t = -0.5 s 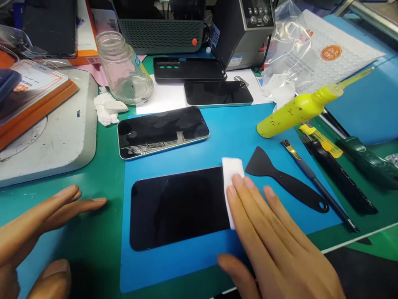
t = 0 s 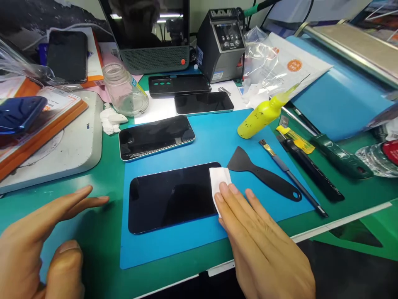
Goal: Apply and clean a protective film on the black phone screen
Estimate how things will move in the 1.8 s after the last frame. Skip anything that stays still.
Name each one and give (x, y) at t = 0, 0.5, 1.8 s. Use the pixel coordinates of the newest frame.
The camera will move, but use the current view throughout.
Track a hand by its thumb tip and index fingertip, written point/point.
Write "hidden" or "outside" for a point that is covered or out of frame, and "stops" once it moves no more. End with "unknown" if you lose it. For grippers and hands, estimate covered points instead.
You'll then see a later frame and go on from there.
white cleaning wipe: (220, 184) outside outside
right hand: (232, 223)/(219, 203) outside (300, 141)/(304, 113)

